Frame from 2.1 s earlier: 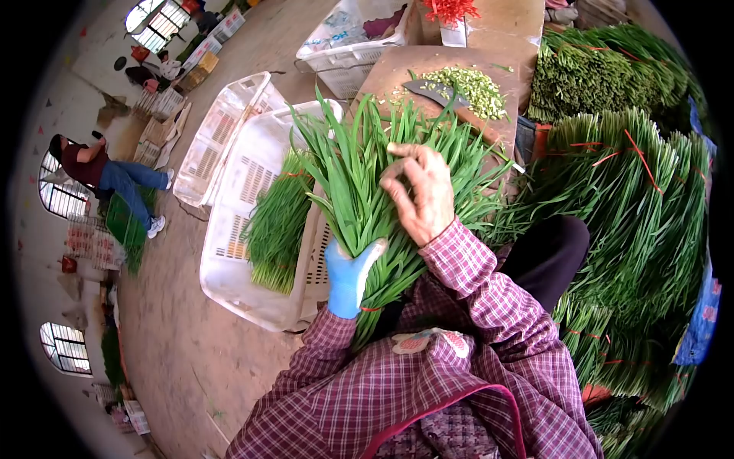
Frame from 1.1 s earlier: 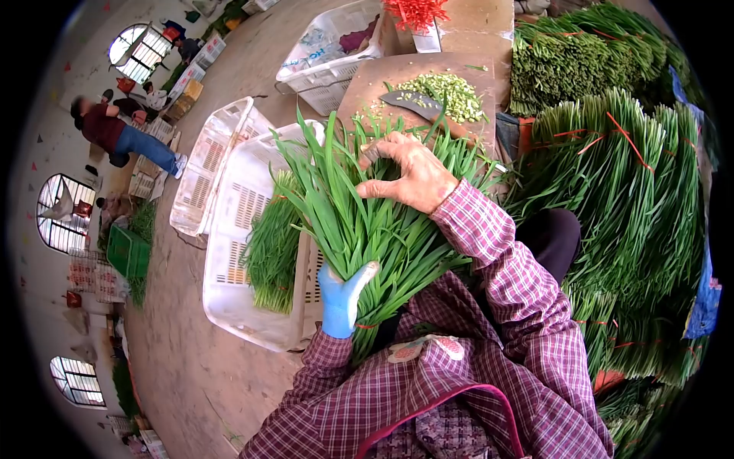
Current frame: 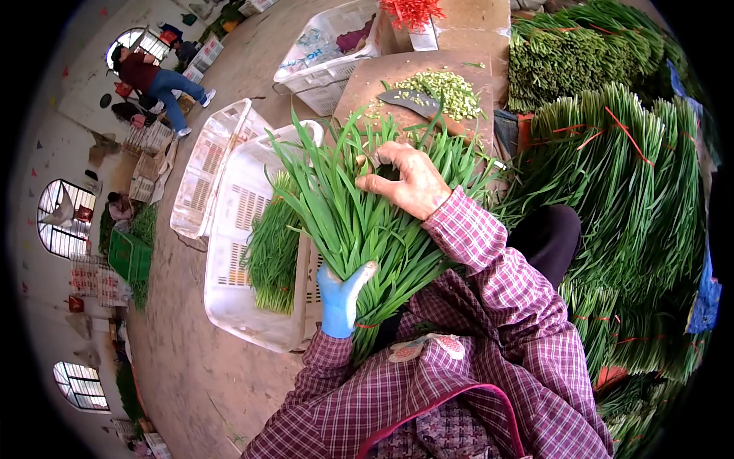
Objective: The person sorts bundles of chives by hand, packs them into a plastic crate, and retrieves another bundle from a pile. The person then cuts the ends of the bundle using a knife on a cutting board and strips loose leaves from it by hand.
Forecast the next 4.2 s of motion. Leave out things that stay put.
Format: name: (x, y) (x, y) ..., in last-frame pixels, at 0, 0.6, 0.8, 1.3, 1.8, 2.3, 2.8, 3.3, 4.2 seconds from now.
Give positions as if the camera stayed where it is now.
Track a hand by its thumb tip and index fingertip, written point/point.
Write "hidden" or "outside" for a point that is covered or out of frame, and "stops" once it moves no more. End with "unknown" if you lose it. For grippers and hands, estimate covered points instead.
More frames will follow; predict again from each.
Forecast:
chive bundle tied with a red band: (367, 235) (374, 237) (376, 238) (380, 231) (387, 230) (389, 226) (392, 226) (393, 225) (347, 226)
left hand: (368, 261)/(362, 249) (372, 269)/(363, 250) (375, 269)/(367, 251) (378, 260)/(371, 245) (389, 256)/(376, 235) (395, 253)/(375, 231) (396, 258)/(376, 230) (397, 255)/(375, 228) (305, 253)/(313, 245)
right hand: (361, 187)/(367, 165) (389, 122)/(392, 111) (378, 143)/(386, 131) (438, 73)/(435, 78) (372, 225)/(374, 207) (362, 241)/(371, 216) (362, 228)/(379, 209) (367, 246)/(377, 227) (454, 198)/(457, 174)

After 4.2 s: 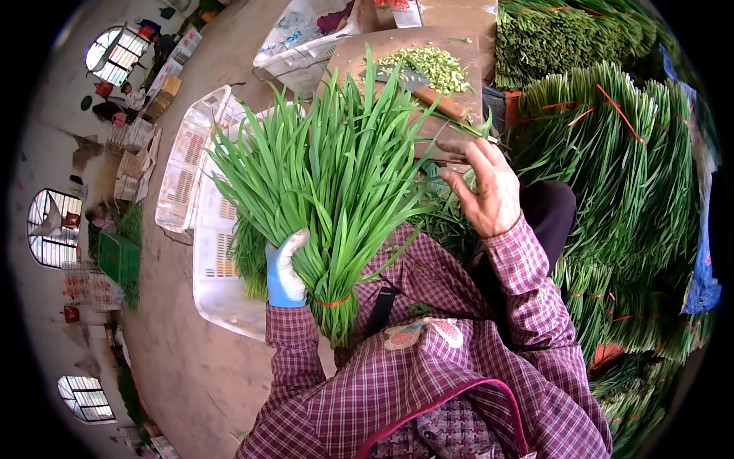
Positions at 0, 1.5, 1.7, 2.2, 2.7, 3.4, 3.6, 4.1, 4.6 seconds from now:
chive bundle tied with a red band: (333, 207) (337, 109) (337, 97) (374, 90) (344, 139) (288, 169) (291, 170) (293, 165) (283, 163)
left hand: (291, 238)/(299, 229) (315, 95)/(306, 80) (303, 85)/(292, 73) (346, 68)/(340, 46) (309, 200)/(339, 170) (261, 201)/(311, 146) (264, 205)/(310, 153) (272, 196)/(322, 159) (266, 189)/(301, 158)
right hand: (445, 172)/(448, 147) (384, 210)/(384, 202) (383, 267)/(392, 253) (383, 141)/(371, 124) (382, 149)/(344, 173) (383, 212)/(403, 206) (388, 219)/(399, 211) (410, 227)/(422, 223) (395, 226)/(406, 219)

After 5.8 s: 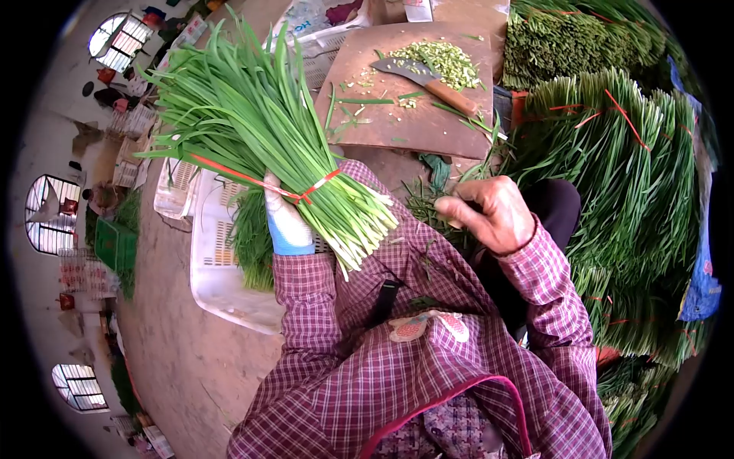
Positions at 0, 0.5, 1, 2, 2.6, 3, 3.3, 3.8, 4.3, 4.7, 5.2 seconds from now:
chive bundle tied with a red band: (273, 145) (296, 125) (317, 179) (339, 207) (337, 213) (333, 212) (340, 213) (345, 216) (337, 213) (345, 219) (327, 198)
left hand: (262, 174)/(283, 151) (292, 178)/(294, 160) (287, 226)/(289, 212) (319, 259)/(312, 240) (322, 258)/(322, 245) (318, 260)/(314, 246) (316, 261)/(316, 246) (312, 261)/(308, 245) (293, 263)/(302, 251) (299, 272)/(301, 255) (285, 224)/(305, 212)
right hand: (441, 209)/(454, 215) (331, 189)/(363, 126) (348, 206)/(347, 190) (355, 226)/(357, 201) (384, 234)/(385, 211) (354, 224)/(358, 203) (375, 239)/(384, 219) (435, 198)/(441, 177) (488, 166)/(497, 160) (506, 138)/(507, 137) (498, 143)/(497, 132)

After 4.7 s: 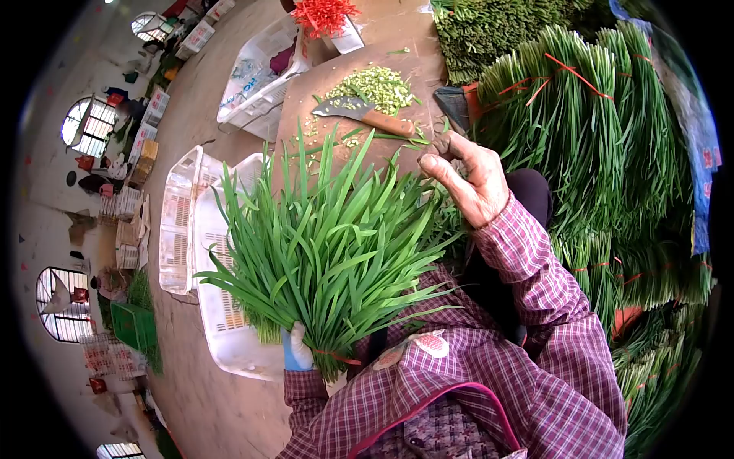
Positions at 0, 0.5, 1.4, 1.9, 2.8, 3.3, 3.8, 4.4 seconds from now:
chive bundle tied with a red band: (323, 266) (298, 255) (296, 256) (291, 236) (222, 209) (213, 270) (263, 291) (323, 327)
left hand: (293, 324)/(294, 308) (266, 288)/(283, 272) (267, 289)/(290, 268) (255, 244)/(283, 229) (255, 270)/(223, 214) (169, 300)/(196, 192) (262, 298)/(245, 215) (332, 335)/(309, 282)
right hand: (424, 163)/(429, 158) (418, 171)/(417, 157) (341, 283)/(327, 260) (345, 259)/(282, 230) (249, 242)/(222, 147) (199, 273)/(201, 211) (277, 268)/(283, 201) (359, 255)/(352, 246)

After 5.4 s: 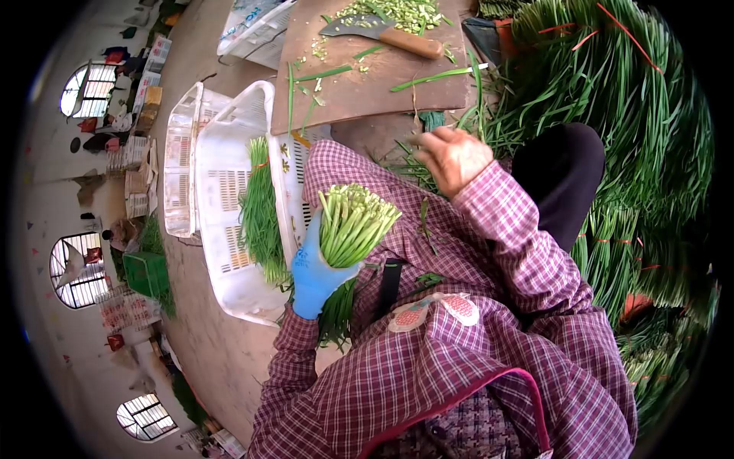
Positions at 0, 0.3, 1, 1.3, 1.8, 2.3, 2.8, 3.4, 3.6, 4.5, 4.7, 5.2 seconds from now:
chive bundle tied with a red band: (344, 252) (352, 250) (357, 245) (360, 245) (359, 245) (360, 244) (358, 244) stops
left hand: (361, 261)/(320, 208) (368, 254)/(324, 205) (374, 254)/(334, 205) stops
right hand: (418, 154)/(420, 141) (414, 197)/(420, 187) (365, 215)/(384, 188) (381, 198)/(391, 191) (370, 215)/(389, 194) (383, 196)/(390, 187) (370, 222)/(373, 201) (369, 220)/(363, 198) (367, 223)/(365, 202) (377, 203)/(377, 189) (366, 217)/(366, 197) (365, 215)/(362, 195)

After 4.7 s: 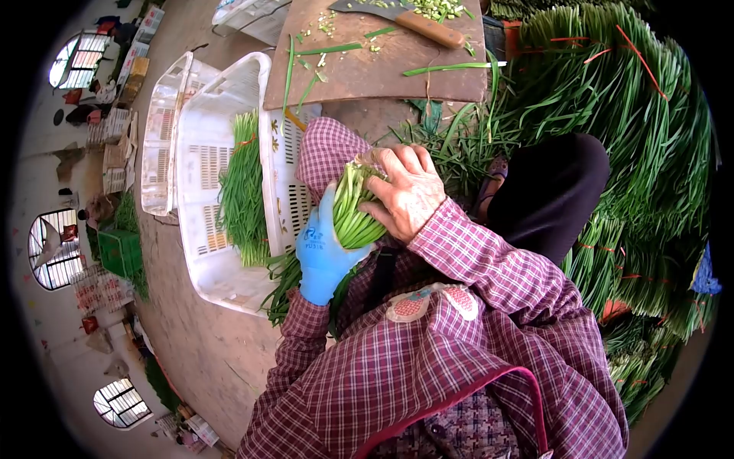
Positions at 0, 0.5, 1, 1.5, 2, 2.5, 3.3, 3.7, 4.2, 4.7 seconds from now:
chive bundle tied with a red band: (350, 232) (349, 234) (352, 233) (330, 252) (335, 257) (339, 252) stops
left hand: (371, 243)/(329, 187) (371, 243)/(330, 186) (365, 245)/(326, 187) (342, 272)/(308, 206) (342, 276)/(326, 211) (352, 262)/(336, 208) (334, 259)/(321, 211) (342, 258)/(324, 206) (350, 259)/(327, 205) (350, 255)/(326, 203)
right hand: (369, 205)/(371, 183) (368, 202)/(368, 182) (542, 89)/(544, 85) (370, 246)/(342, 189) (428, 185)/(440, 183) (371, 235)/(385, 190) (417, 176)/(421, 168) (381, 219)/(406, 190) (398, 214)/(407, 190) (390, 217)/(403, 199)

